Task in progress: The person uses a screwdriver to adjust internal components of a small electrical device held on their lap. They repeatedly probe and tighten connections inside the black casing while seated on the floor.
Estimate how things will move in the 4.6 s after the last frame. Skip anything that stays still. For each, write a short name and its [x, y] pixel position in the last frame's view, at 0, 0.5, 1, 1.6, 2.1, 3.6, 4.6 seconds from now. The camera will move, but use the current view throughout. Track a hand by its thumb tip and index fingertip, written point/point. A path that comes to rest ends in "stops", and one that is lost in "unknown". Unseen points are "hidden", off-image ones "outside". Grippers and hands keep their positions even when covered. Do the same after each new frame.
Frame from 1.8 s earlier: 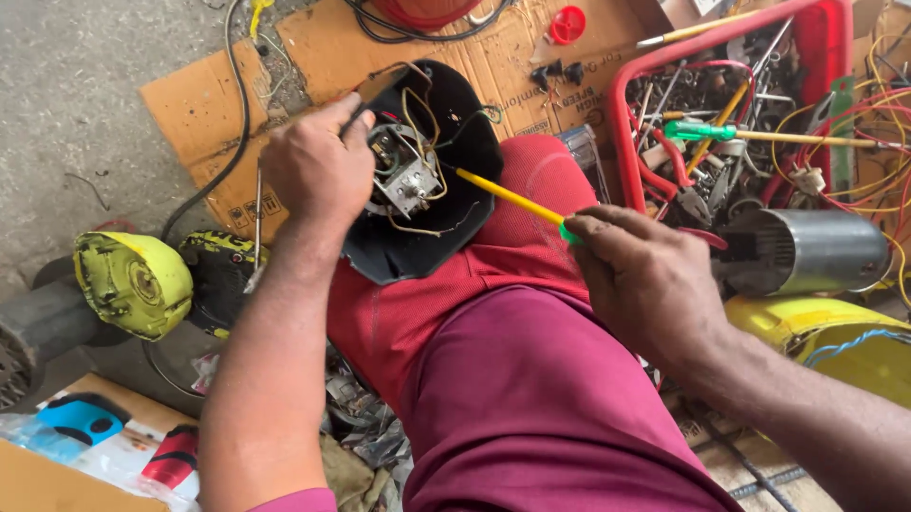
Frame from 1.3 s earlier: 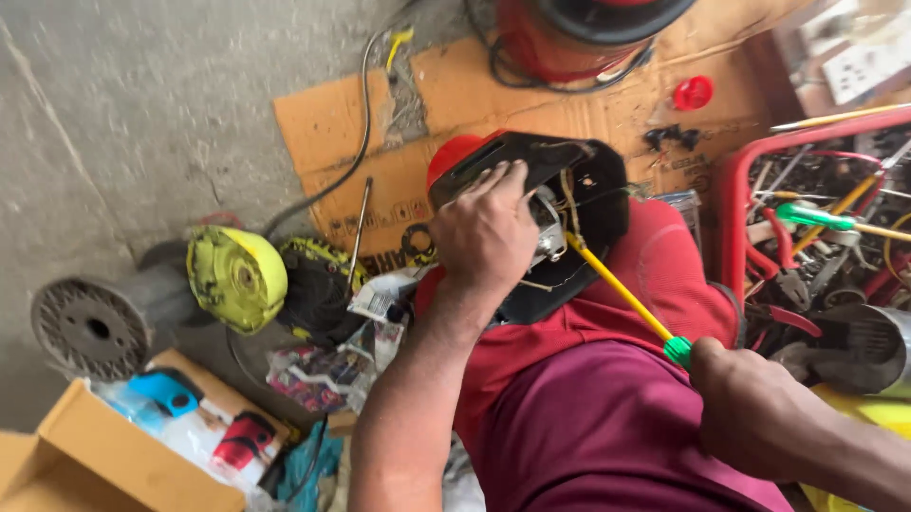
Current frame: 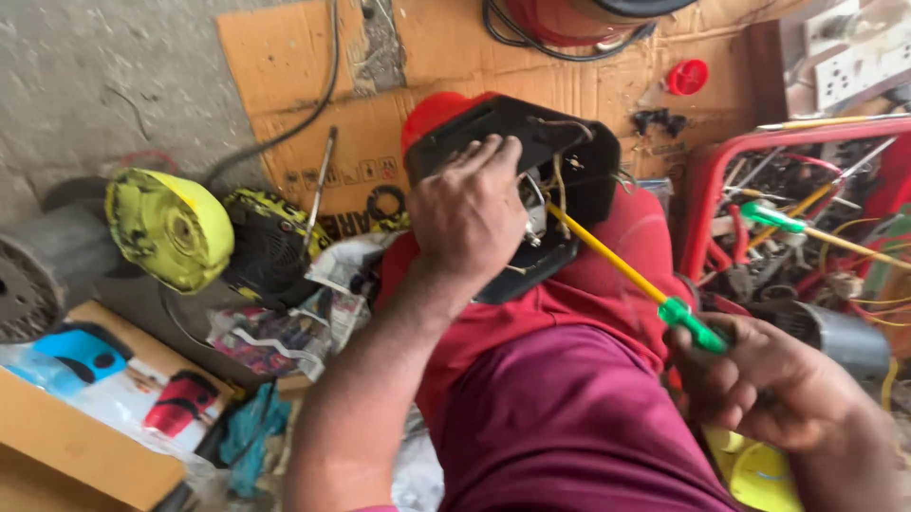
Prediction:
black and red motor casing: [512, 188] [540, 254] [561, 220] [559, 236] [553, 258] [551, 233] [545, 238]
yellow screwdriver with green handle: [641, 282] [675, 346] [634, 316] [693, 330] [620, 315] [697, 339] [700, 337]
left hand: [510, 172]/[511, 154] [532, 203]/[533, 173] [560, 176]/[564, 140] [549, 202]/[541, 145] [545, 207]/[548, 169] [521, 175]/[523, 141] [515, 181]/[519, 148]
right hand: [700, 397]/[676, 371] [710, 413]/[717, 372] [667, 388]/[673, 372] [722, 399]/[701, 355] [664, 354]/[667, 351] [737, 397]/[713, 352] [745, 393]/[718, 353]

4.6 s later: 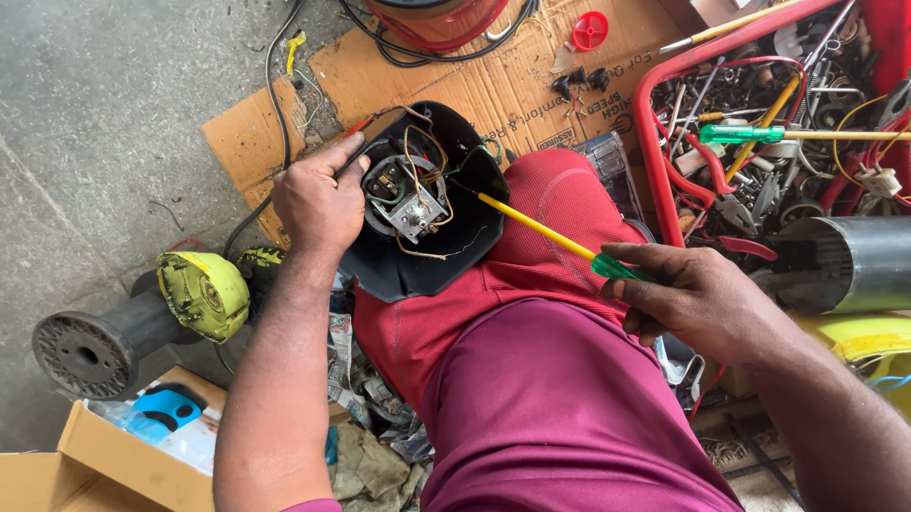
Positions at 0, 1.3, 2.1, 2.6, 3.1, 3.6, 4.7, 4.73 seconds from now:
black and red motor casing: [416, 199] [417, 195] [427, 184] [427, 186] [395, 190] [385, 189] [415, 206] [414, 206]
yellow screwdriver with green handle: [569, 245] [539, 263] [542, 253] [554, 244] [537, 261] [506, 242] [542, 242] [542, 239]
left hand: [365, 161]/[357, 134] [365, 155]/[356, 128] [375, 141]/[370, 113] [381, 143]/[371, 121] [371, 146]/[364, 118] [366, 172]/[362, 144] [381, 177]/[362, 137] [382, 178]/[362, 136]
right hand: [612, 284]/[604, 256] [572, 305]/[571, 275] [571, 305]/[568, 282] [579, 292]/[576, 264] [583, 312]/[592, 300] [572, 328]/[538, 307] [582, 276]/[568, 258] [581, 274]/[567, 254]

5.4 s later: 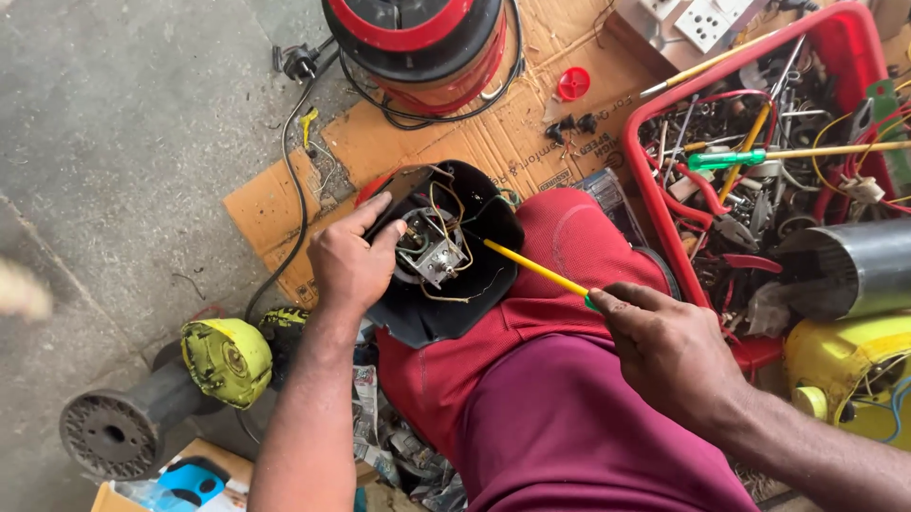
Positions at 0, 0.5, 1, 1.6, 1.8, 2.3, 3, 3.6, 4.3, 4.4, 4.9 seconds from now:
black and red motor casing: [438, 249] [436, 251] [437, 252] [437, 244] [431, 251] [415, 239] [420, 226] [414, 265] [396, 246] [396, 235] [417, 257]
yellow screwdriver with green handle: [564, 283] [565, 284] [567, 283] [568, 282] [575, 285] [550, 301] [555, 277] [539, 303] [544, 331] [538, 328] [548, 296]
left hand: [400, 225]/[383, 195] [406, 229]/[382, 194] [406, 230]/[384, 195] [400, 239]/[379, 195] [378, 235]/[369, 201] [376, 232]/[376, 189] [381, 242]/[378, 196] [366, 242]/[359, 215] [368, 257]/[360, 214] [369, 256]/[362, 212] [360, 245]/[357, 215]
right hand: [612, 319]/[590, 293] [617, 322]/[592, 296] [617, 322]/[593, 292] [651, 330]/[637, 317] [651, 327]/[649, 323] [587, 383]/[579, 371] [595, 353]/[572, 339] [587, 351]/[580, 319] [589, 382]/[583, 374] [585, 375]/[575, 369] [607, 361]/[581, 323]

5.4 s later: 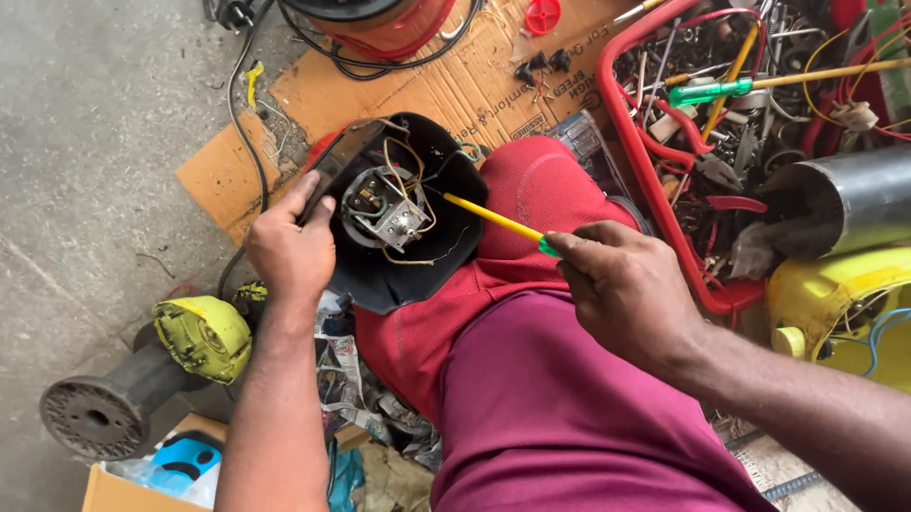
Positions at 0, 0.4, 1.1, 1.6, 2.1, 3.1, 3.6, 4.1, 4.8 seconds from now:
black and red motor casing: [396, 209] [392, 210] [400, 209] [404, 202] [406, 191] [407, 202] [414, 203] [408, 199] [406, 202]
yellow screwdriver with green handle: [521, 229] [531, 240] [572, 250] [572, 250] [572, 250] [572, 250] [572, 250] [549, 255] [557, 241]
red-handled pliers: [695, 152] [695, 152] [705, 163] [795, 136] outside outside hidden hidden hidden
left hand: [328, 200]/[310, 173] [323, 203]/[309, 174] [340, 191]/[325, 162] [338, 178]/[319, 153] [345, 177]/[325, 157] [355, 181]/[326, 161] [359, 182]/[334, 158] [347, 187]/[322, 164] [341, 191]/[321, 168]
right hand: [565, 265]/[551, 237] [576, 270]/[565, 245] [720, 194]/[755, 173] [868, 150]/[847, 168] outside outside [674, 247]/[661, 201] [586, 296]/[572, 247] [607, 284]/[597, 250]

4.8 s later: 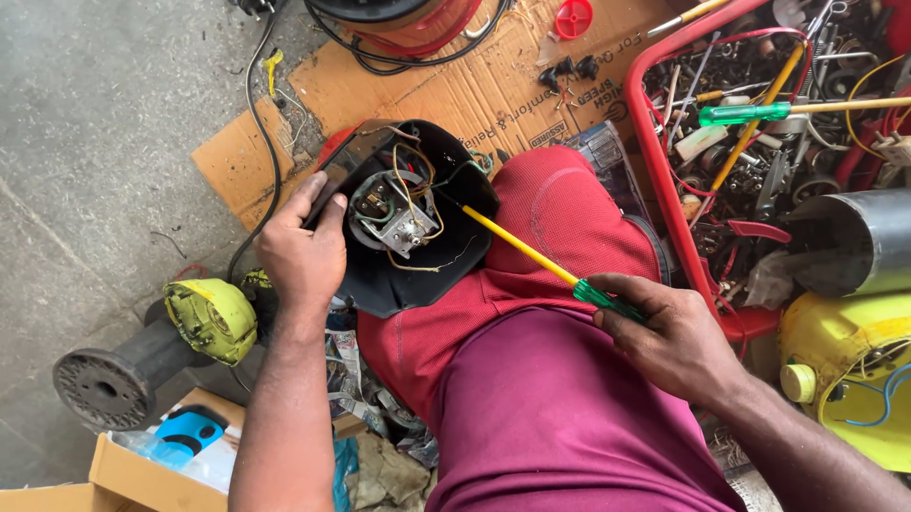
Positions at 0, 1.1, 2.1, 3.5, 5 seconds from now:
black and red motor casing: [404, 213] [412, 216] [391, 190] [419, 222] [446, 229]
yellow screwdriver with green handle: [552, 267] [552, 260] [540, 287] [566, 284] [584, 286]
left hand: [339, 199]/[320, 174] [343, 202]/[325, 176] [356, 230]/[341, 181] [355, 228]/[339, 179] [361, 243]/[357, 197]
right hand: [597, 317]/[592, 280] [602, 309]/[592, 276] [600, 375]/[603, 352] [641, 373]/[639, 351] [640, 376]/[601, 331]

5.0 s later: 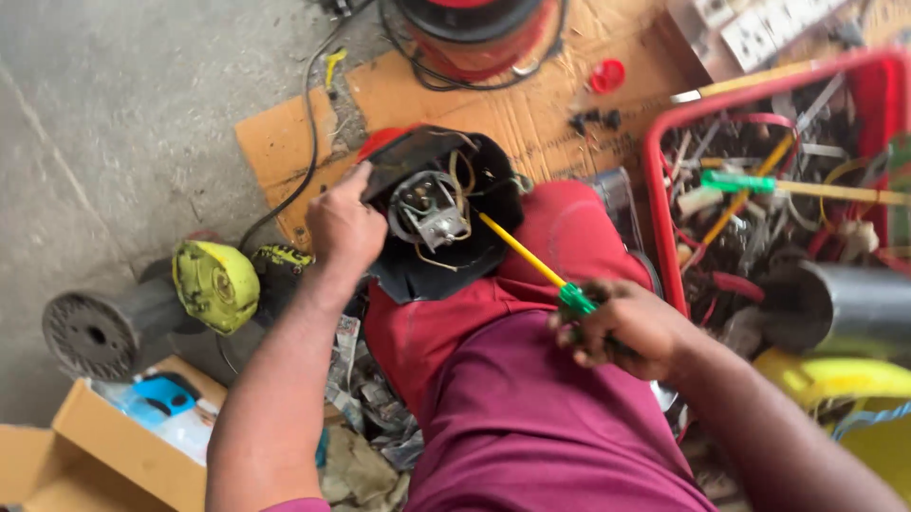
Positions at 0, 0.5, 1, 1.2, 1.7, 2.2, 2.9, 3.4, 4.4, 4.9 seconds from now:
black and red motor casing: [437, 209] [440, 212] [430, 202] [434, 186] [433, 171] [432, 194] [448, 212] [433, 194] [429, 193] [447, 208]
yellow screwdriver with green handle: [548, 272] [555, 274] [548, 286] [534, 276] [525, 258] [529, 234] [558, 281] [554, 285] [537, 281] [577, 266]
left hand: [360, 208]/[364, 167] [363, 203]/[369, 163] [363, 197]/[364, 155] [365, 194]/[368, 150] [366, 184]/[372, 147] [362, 194]/[370, 149] [376, 189]/[381, 158] [380, 205]/[375, 163] [369, 202]/[366, 163] [361, 208]/[368, 168]
right hand: [585, 351]/[557, 313] [599, 329]/[599, 291] [583, 365]/[580, 352] [569, 358]/[572, 348] [565, 340]/[553, 323] [580, 289]/[547, 268] [594, 328]/[592, 298] [594, 386]/[603, 379] [580, 350]/[545, 320] [611, 322]/[610, 285]

